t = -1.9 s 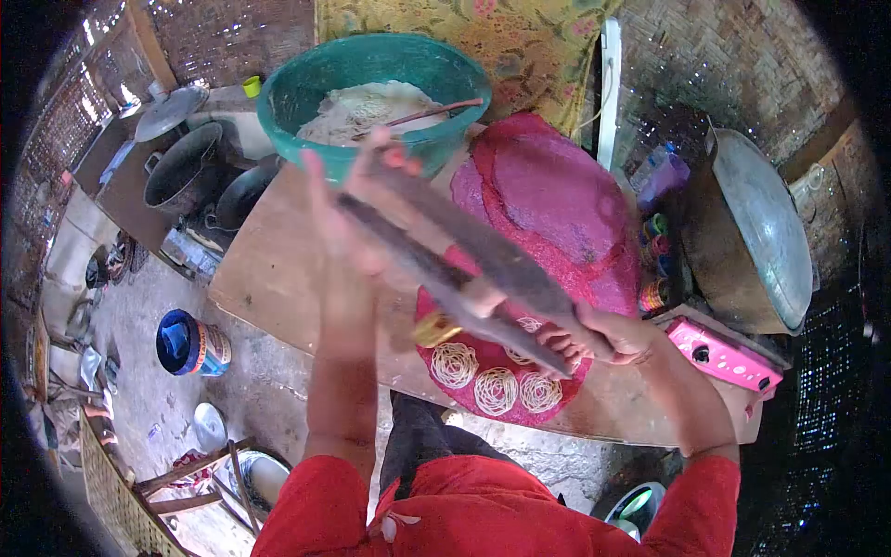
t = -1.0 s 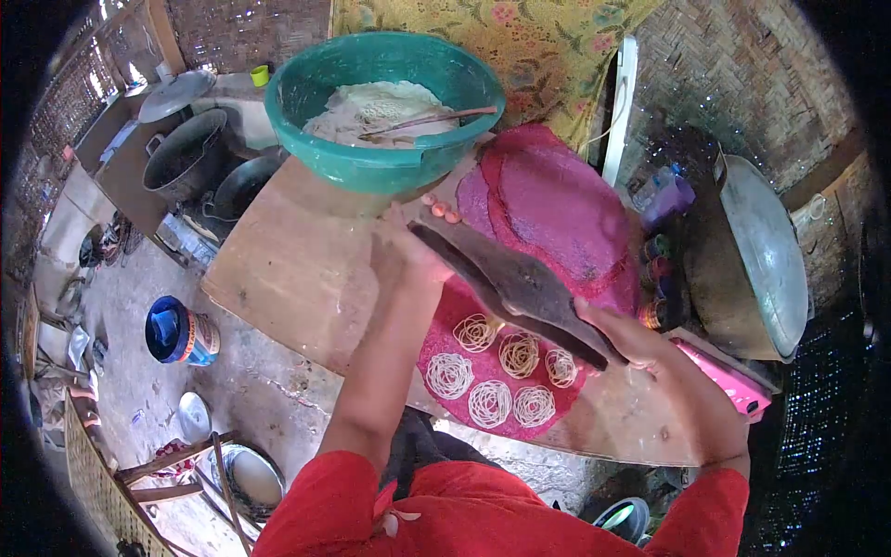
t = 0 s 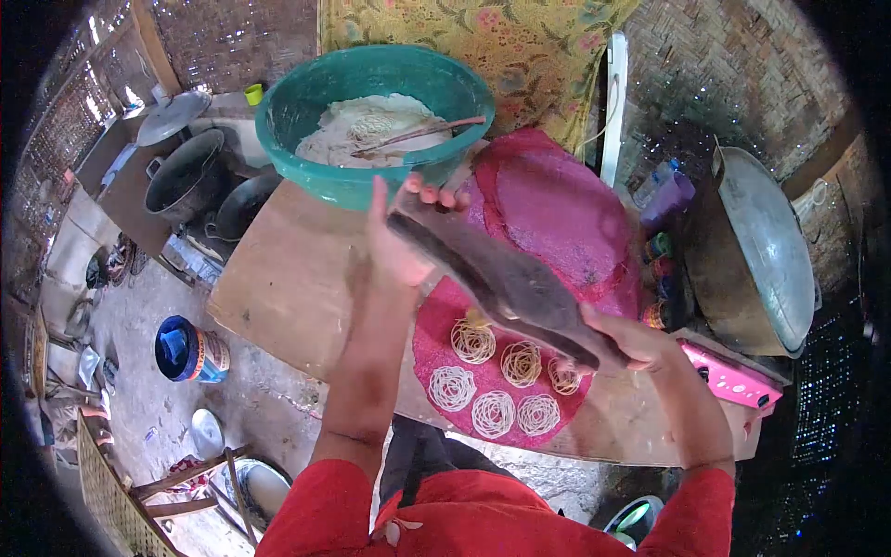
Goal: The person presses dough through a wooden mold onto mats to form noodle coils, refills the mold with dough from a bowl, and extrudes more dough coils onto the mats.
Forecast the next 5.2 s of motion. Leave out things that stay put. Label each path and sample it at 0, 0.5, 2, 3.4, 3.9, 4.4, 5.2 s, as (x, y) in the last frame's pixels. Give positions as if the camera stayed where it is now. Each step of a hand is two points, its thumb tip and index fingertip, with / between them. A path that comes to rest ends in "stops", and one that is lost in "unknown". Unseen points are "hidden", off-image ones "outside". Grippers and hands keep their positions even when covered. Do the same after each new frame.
wooden dough press: (518, 290) (608, 311) (615, 301) (574, 272) (587, 284) (564, 271) (612, 354)
left hand: (382, 173)/(411, 185) (522, 213)/(555, 229) (537, 211)/(546, 225) (474, 175)/(499, 190) (493, 192)/(509, 209) (460, 198)/(470, 214) (523, 252)/(554, 275)
right hand: (585, 303)/(556, 349) (650, 329)/(633, 369) (650, 311)/(612, 315) (615, 286)/(612, 337) (635, 287)/(621, 336) (612, 283)/(570, 299) (647, 359)/(633, 405)

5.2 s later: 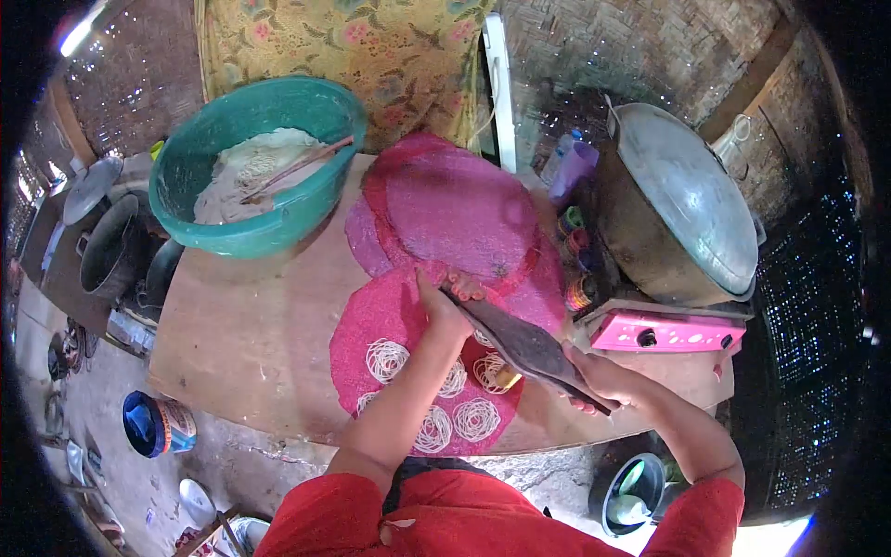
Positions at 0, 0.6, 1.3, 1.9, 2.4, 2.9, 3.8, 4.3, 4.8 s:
wooden dough press: (528, 348) (519, 334) (489, 310) (338, 390) (237, 451) (221, 464) (215, 475) (213, 476) (214, 490)
left hand: (414, 264)/(449, 282) (414, 232)/(438, 256) (365, 223)/(388, 245) (98, 331)/(172, 388) unknown
right hand: (568, 346)/(565, 394) (562, 330)/(545, 378) (500, 378)/(497, 351) (522, 371)/(522, 354) (526, 381)/(518, 366) (508, 407)/(511, 402) (507, 400)/(508, 395) (495, 405)/(487, 398) (522, 399)/(512, 386)

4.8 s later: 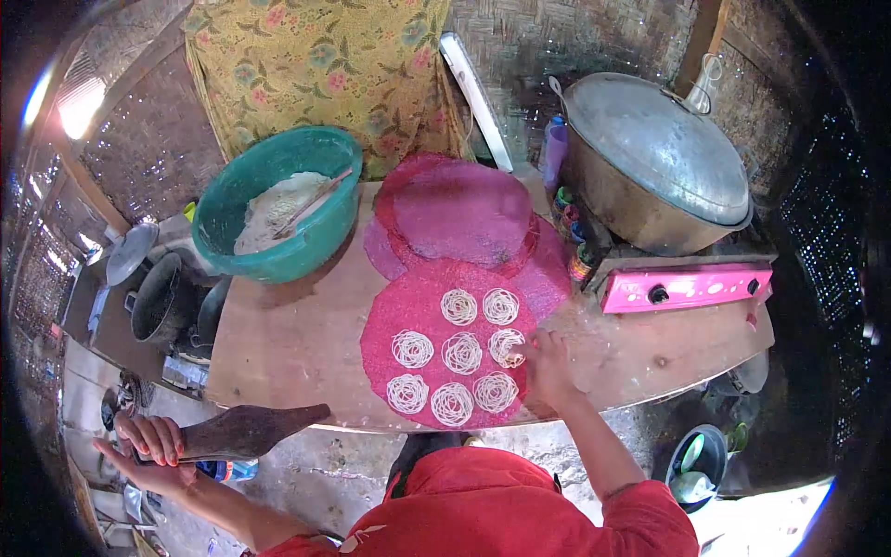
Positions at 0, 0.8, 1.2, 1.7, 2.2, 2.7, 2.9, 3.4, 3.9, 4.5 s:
wooden dough press: (248, 432) (292, 442) (258, 414) (291, 378) (256, 384) (251, 363) (251, 362) (247, 355) (250, 353) (339, 359)
left hand: (97, 438)/(137, 446) (116, 402)/(164, 429) (109, 357)/(147, 387) (288, 404)/(296, 382) (268, 402)/(274, 387) (262, 383)/(267, 366) (262, 381)/(268, 361) (261, 369)/(267, 354) (262, 366)/(268, 352) (340, 345)/(348, 330)
right hand: (529, 363)/(517, 352) (528, 362)/(516, 353) (531, 354)/(525, 342) (323, 412)/(348, 410) (421, 338)/(410, 324) (409, 330)/(409, 323) (409, 329)/(412, 323) (406, 321)/(415, 314) (414, 321)/(423, 314) (377, 356)/(406, 382)

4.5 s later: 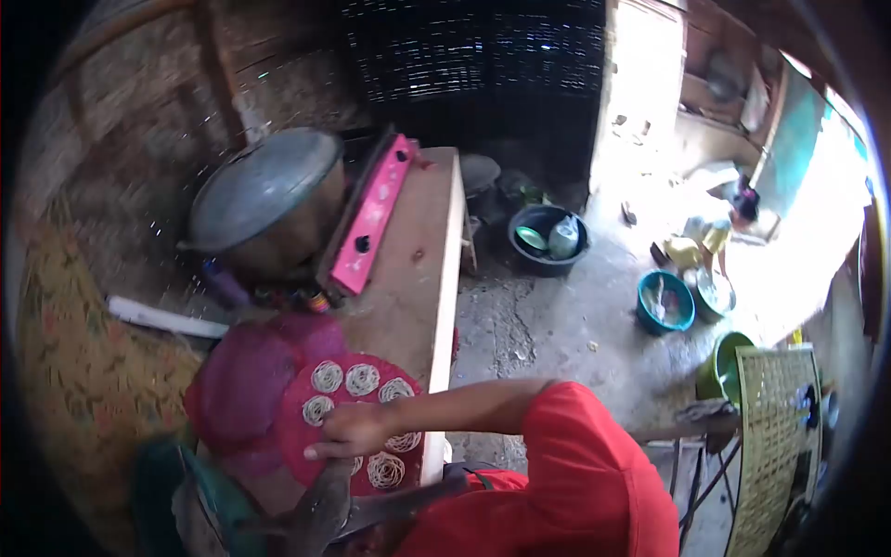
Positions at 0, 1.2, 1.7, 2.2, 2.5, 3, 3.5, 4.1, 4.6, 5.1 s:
wooden dough press: (327, 504) outside hidden hidden hidden hidden hidden hidden hidden hidden
wooden spatula: (200, 496) (200, 496) (205, 500) (157, 514) (166, 531) (194, 540) (148, 515) (114, 503) (96, 487) (91, 485)
left hand: (321, 507)/(312, 499) outside unknown
right hand: (312, 454)/(348, 448) (183, 383)/(184, 371) (197, 505)/(194, 503) (164, 542)/(163, 541) (163, 539)/(166, 542) (195, 556)/outside (133, 535)/(138, 530) unknown

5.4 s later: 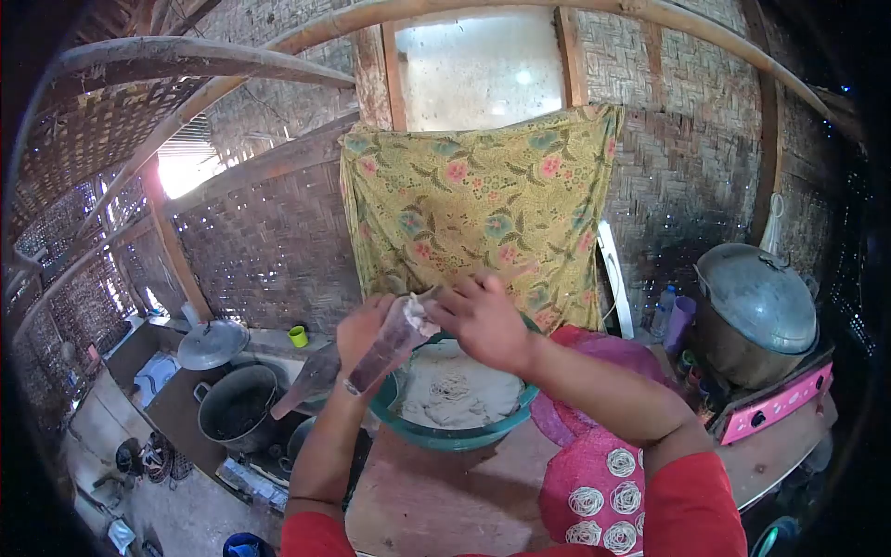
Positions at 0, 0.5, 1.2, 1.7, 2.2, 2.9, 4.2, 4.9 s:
wooden dough press: (394, 338) (371, 318) (213, 470) (241, 548) (396, 483) (542, 496) (597, 507) (645, 479)
wooden spatula: (473, 312) (467, 312) (490, 382) stops
left hand: (415, 328)/(398, 307) (398, 311)/(389, 300) (229, 472)/(220, 463) (189, 528)/(189, 513) (345, 455)/(352, 448) (553, 551)/(568, 532) (573, 525)/(582, 480) (620, 412)/(612, 428)
right hand: (452, 324)/(434, 309) (453, 321)/(451, 312) (385, 490)/(383, 484) (438, 411)/(426, 399) (484, 496)/(462, 538) (570, 539)/(590, 480) outside (675, 495)/(655, 520)

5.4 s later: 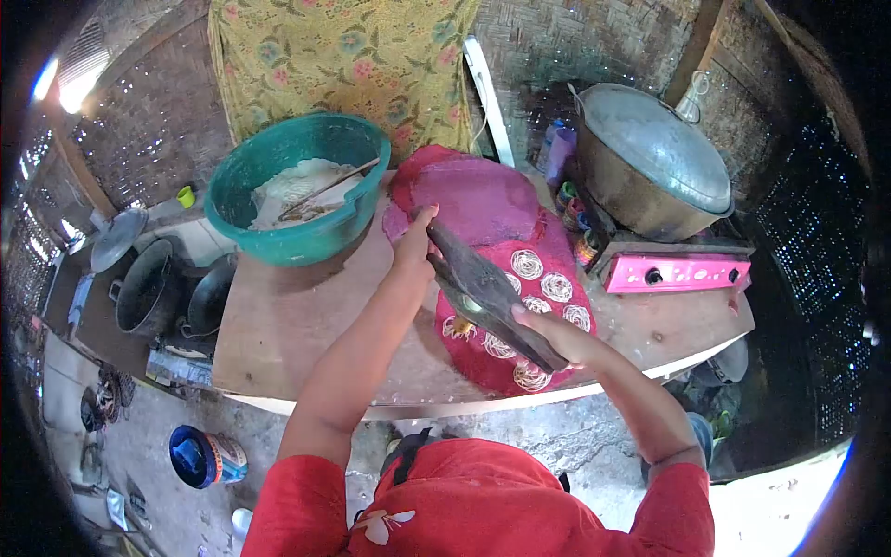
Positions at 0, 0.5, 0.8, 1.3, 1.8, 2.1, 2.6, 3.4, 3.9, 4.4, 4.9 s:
wooden dough press: (483, 290) (483, 287) (501, 291) (516, 292) (529, 274) (547, 268) (488, 259) (477, 239) (507, 246) (510, 231) (515, 214)
left hand: (435, 206)/(430, 226) (423, 201)/(417, 218) (445, 213)/(443, 232) (467, 286)/(474, 295) (472, 287)/(477, 311) (477, 323)/(470, 282) (441, 195)/(433, 211) (416, 175)/(413, 189) (440, 220)/(451, 232) (468, 249)/(481, 270) (482, 212)/(457, 186)
right hand: (518, 304)/(512, 343) (520, 306)/(518, 341) (539, 314)/(536, 341) (559, 322)/(543, 343) (562, 308)/(547, 325) (581, 302)/(560, 313) (525, 268)/(524, 307) (516, 253)/(523, 285) (544, 266)/(541, 292) (545, 256)/(543, 285) (546, 246)/(536, 261)

